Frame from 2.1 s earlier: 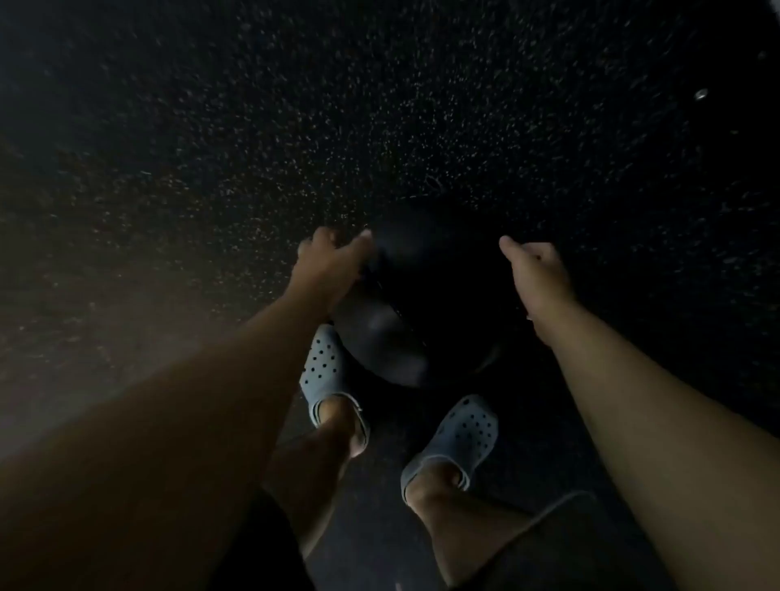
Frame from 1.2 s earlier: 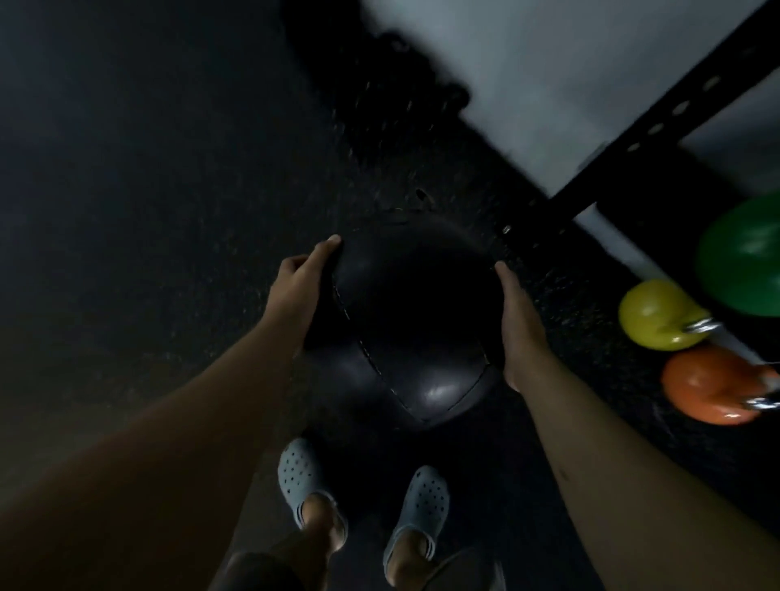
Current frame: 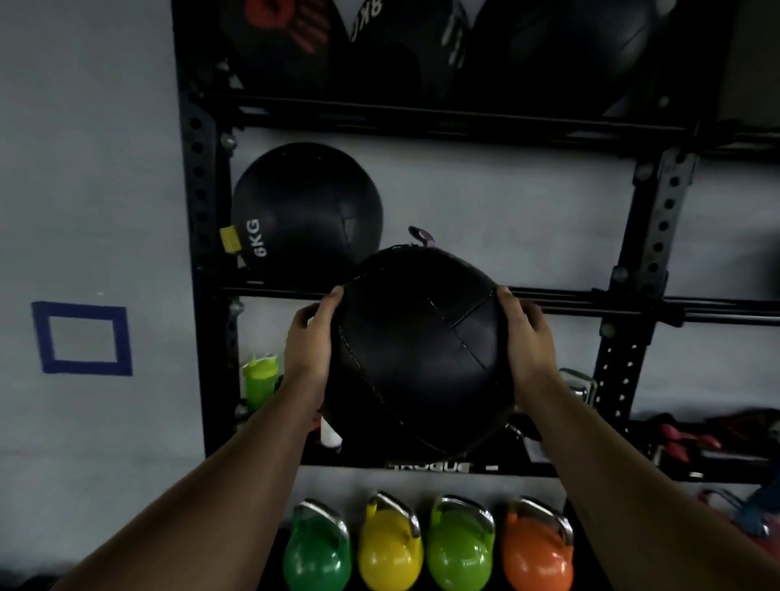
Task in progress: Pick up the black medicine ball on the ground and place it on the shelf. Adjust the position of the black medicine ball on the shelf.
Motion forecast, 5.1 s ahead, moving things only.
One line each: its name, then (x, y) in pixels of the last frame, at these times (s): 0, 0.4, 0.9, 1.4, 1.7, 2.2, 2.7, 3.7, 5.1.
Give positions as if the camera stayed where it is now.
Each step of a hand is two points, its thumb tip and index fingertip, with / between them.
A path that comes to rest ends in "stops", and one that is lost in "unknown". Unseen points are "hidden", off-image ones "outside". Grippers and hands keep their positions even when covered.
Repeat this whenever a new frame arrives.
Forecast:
black medicine ball with purple loop: (419, 353) (454, 233) (454, 220) (440, 240) (436, 242) (444, 239) (434, 233) stops
large black medicine ball with orange loop: (563, 43) (563, 43) (563, 43) (563, 43) (563, 43) (563, 43) (563, 43) (571, 48) outside
left hand: (344, 282)/(343, 296) (398, 169)/(388, 184) (416, 171)/(400, 180) (402, 193)/(404, 192) (401, 192)/(402, 191) (418, 185)/(418, 183) (492, 109)/(493, 102) outside outside
right hand: (505, 280)/(498, 294) (539, 174)/(533, 186) (520, 181)/(512, 190) (495, 198)/(488, 202) (491, 198)/(483, 203) (501, 186)/(499, 188) (587, 105)/(581, 104) outside/(642, 2) outside

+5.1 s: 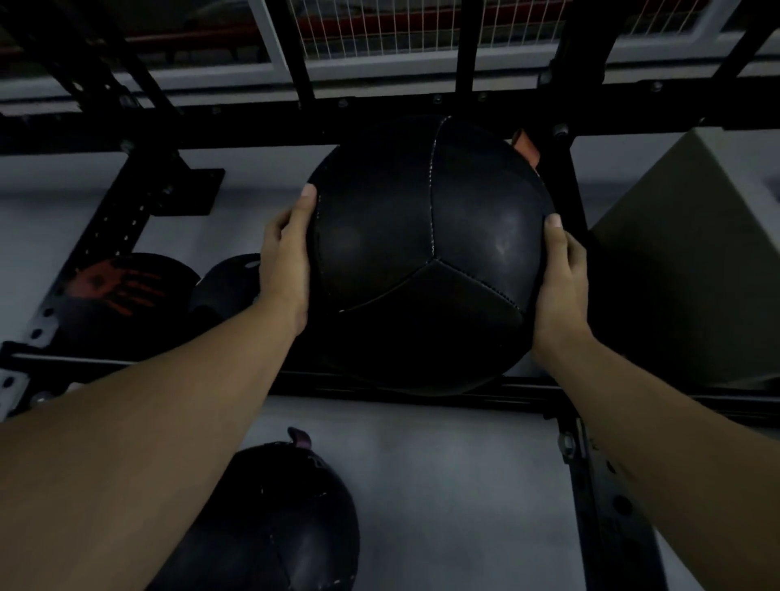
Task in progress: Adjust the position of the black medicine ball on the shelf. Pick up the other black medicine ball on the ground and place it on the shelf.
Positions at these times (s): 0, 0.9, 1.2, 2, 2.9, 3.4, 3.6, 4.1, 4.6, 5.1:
large black medicine ball with orange loop: (429, 256) (464, 460) (474, 523) (473, 558) (469, 546) hidden hidden hidden hidden hidden
left hand: (316, 192)/(325, 206) (270, 419)/(292, 415) (323, 476)/(326, 461) (400, 457)/(409, 456) (442, 563)/(447, 536) unknown
right hand: (548, 218)/(547, 227) (647, 448)/(626, 424) (617, 515)/(605, 490) (536, 485)/(531, 462) (551, 589)/(563, 568) unknown

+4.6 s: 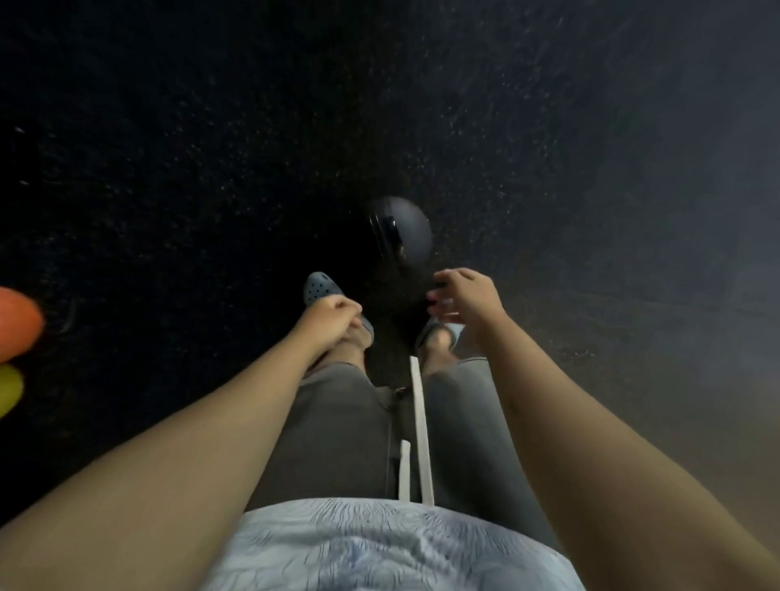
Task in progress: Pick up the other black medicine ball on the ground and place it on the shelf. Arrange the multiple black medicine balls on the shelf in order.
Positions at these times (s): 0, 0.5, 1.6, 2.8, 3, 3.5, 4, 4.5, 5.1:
small black ribbed slam ball: (392, 234) (392, 234) (369, 156) hidden hidden hidden hidden hidden hidden
left hand: (355, 304)/(362, 311) (358, 218)/(349, 234) (309, 115)/(336, 141) unknown
right hand: (445, 278)/(433, 281) (445, 218)/(448, 229) (402, 96)/(399, 125) unknown

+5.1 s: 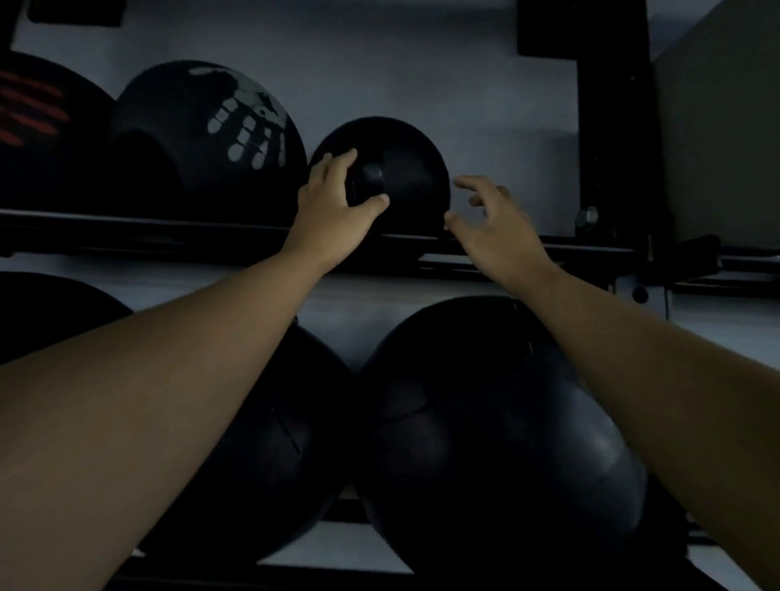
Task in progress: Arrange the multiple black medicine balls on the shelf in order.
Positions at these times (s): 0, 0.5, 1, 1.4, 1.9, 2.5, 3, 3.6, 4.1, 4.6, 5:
black medicine ball with purple loop: (268, 445) (268, 445) (268, 445) (268, 445) (268, 445) (234, 441) (220, 441) (219, 421) stops
large black medicine ball with orange loop: (506, 445) (524, 446) (517, 449) (530, 462) (298, 437) stops
black 6KG medicine ball with yellow tag: (49, 317) (49, 317) (49, 317) (49, 317) (49, 317) (49, 317) (49, 317) (37, 414) (75, 412) (142, 374) (142, 374)
left hand: (389, 200)/(356, 153) (529, 323)/(480, 297) (494, 324)/(456, 305) (476, 328)/(450, 304) (166, 336)/(182, 317) (197, 346)/(223, 326) (155, 340)/(187, 327) outside outside outside (287, 101)/(288, 95)
right hand: (453, 217)/(457, 187) (562, 313)/(557, 310) (540, 308)/(534, 304) (523, 307)/(519, 308) (191, 319)/(207, 309) (222, 340)/(240, 320) (194, 331)/(217, 318) outside outside/(29, 271) (50, 218)/(85, 221) (409, 111)/(434, 123)

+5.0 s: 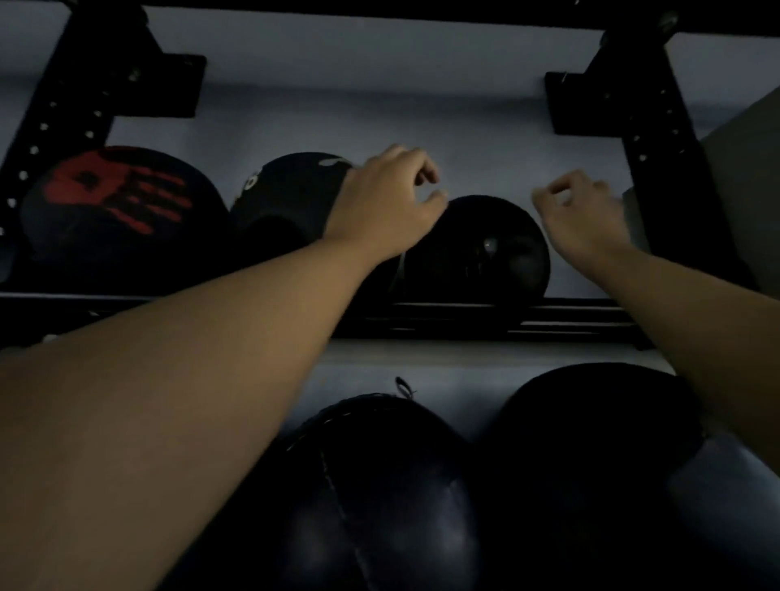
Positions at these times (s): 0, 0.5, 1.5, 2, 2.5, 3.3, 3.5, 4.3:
8KG medicine ball with white handprint: (299, 217) (299, 217) (324, 233) (320, 234) (305, 228) stops
medicine ball with red handprint: (124, 225) (124, 225) (124, 225) (124, 225) (124, 225) (125, 225) (115, 225) (101, 222)
left hand: (448, 193)/(436, 185) (501, 214)/(485, 194) (367, 165)/(356, 144) (308, 179)/(307, 154) (248, 162)/(251, 143) (72, 189)/(81, 160) (50, 181)/(60, 154) (64, 216)/(73, 179)
right hand: (537, 195)/(548, 203) (525, 204)/(525, 223) (423, 162)/(419, 169) (330, 171)/(354, 159) (290, 155)/(307, 141) (108, 173)/(146, 162) (82, 166)/(124, 157) (90, 209)/(123, 187)

